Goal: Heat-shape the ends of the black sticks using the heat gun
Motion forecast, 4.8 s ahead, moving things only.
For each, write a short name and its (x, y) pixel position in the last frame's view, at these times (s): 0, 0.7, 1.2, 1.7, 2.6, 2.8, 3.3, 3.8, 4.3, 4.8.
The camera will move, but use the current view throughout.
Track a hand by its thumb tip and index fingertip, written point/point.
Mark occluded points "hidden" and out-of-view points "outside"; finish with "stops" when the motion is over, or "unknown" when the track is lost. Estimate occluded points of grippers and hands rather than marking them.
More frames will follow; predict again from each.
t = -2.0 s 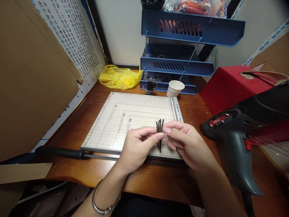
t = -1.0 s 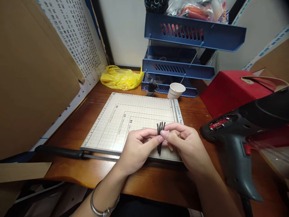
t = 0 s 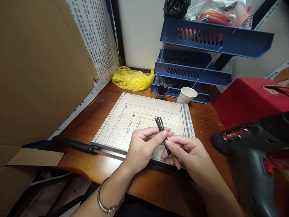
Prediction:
bunch of thin black sticks: (164, 136) (164, 135) (168, 133) (166, 134) (171, 133) (168, 130) (170, 132) (167, 129) (169, 131) (174, 139)
left hand: (170, 131)/(174, 133) (169, 130)/(173, 131) (174, 136)/(174, 152) (172, 133)/(176, 144) (175, 140)/(181, 147) (173, 136)/(178, 145) (175, 141)/(181, 141) (171, 136)/(176, 138) (173, 140)/(180, 142) (180, 151)/(178, 153)
right hand: (164, 141)/(160, 154) (165, 157)/(164, 156) (168, 153)/(168, 155) (190, 148)/(178, 144) (179, 142)/(173, 140) (196, 136)/(184, 140) (181, 135)/(178, 144) (182, 134)/(178, 143) (179, 135)/(176, 136) (169, 140)/(162, 138)

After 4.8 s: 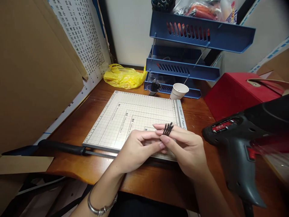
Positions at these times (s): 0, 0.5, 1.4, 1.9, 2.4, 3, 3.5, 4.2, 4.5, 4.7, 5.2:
bunch of thin black sticks: (166, 135) (163, 129) (162, 128) (162, 129) (162, 130) (165, 133) (164, 134) (163, 133) (163, 132) (163, 132) (163, 129)
left hand: (171, 145)/(169, 148) (169, 140)/(171, 139) (166, 139)/(170, 137) (165, 139)/(169, 137) (168, 142)/(170, 138) (171, 143)/(173, 142) (170, 143)/(168, 141) (169, 140)/(166, 143) (168, 139)/(166, 143) (169, 139)/(166, 145) (166, 138)/(171, 137)
right hand: (160, 136)/(153, 134) (160, 129)/(154, 126) (155, 130)/(161, 140) (159, 128)/(159, 140) (156, 137)/(162, 140) (157, 138)/(166, 150) (158, 138)/(162, 148) (155, 138)/(162, 143) (155, 138)/(159, 142) (156, 137)/(159, 142) (156, 132)/(161, 139)

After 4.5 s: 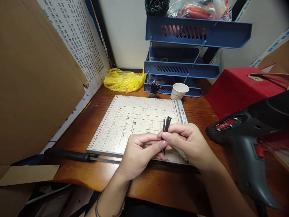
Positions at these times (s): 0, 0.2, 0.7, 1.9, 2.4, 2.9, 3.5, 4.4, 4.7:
bunch of thin black sticks: (165, 135) (165, 135) (165, 132) (168, 139) (168, 130) (170, 128) (165, 132) (165, 133) (164, 134)
left hand: (171, 142)/(169, 146) (172, 142)/(169, 148) (169, 141)/(174, 140) (171, 146)/(176, 151) (169, 143)/(175, 137) (175, 152)/(173, 134) (165, 135)/(174, 143) (167, 138)/(172, 146) (167, 138)/(172, 146)
right hand: (157, 141)/(162, 145) (158, 140)/(162, 145) (158, 135)/(164, 142) (158, 140)/(161, 147) (161, 132)/(170, 145) (164, 124)/(170, 139) (160, 130)/(169, 142) (159, 131)/(165, 140) (158, 130)/(161, 140)

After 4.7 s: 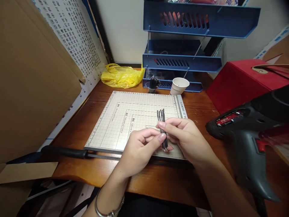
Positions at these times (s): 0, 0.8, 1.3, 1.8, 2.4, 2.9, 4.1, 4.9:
bunch of thin black sticks: (163, 130) (166, 126) (164, 126) (165, 124) (167, 121) (167, 121) (167, 121) (165, 127)
left hand: (166, 134)/(171, 142) (175, 151)/(177, 133) (172, 143)/(174, 135) (170, 139)/(172, 130) (168, 136)/(169, 130) (169, 137)/(169, 131) (169, 139)/(170, 130) (160, 129)/(168, 137)
right hand: (156, 125)/(160, 136) (159, 122)/(162, 129) (158, 122)/(161, 129) (160, 121)/(161, 129) (160, 118)/(162, 126) (160, 118)/(163, 126) (162, 119)/(163, 125) (157, 129)/(166, 139)

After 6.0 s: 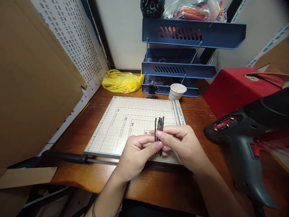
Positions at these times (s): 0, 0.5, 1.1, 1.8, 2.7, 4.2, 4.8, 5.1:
bunch of thin black sticks: (159, 136) (160, 137) (158, 136) (157, 134) (159, 136) (211, 97) (204, 109) (206, 109)
left hand: (166, 142)/(173, 146) (166, 144)/(172, 149) (165, 141)/(168, 144) (163, 139)/(165, 142) (164, 141)/(168, 151) (201, 95)/(201, 95) (189, 115)/(195, 115) (189, 113)/(193, 118)
right hand: (154, 132)/(158, 148) (160, 126)/(151, 132) (161, 124)/(162, 130) (163, 123)/(158, 128) (151, 135)/(159, 146) (206, 99)/(194, 99) (200, 108)/(184, 112) (196, 111)/(186, 120)

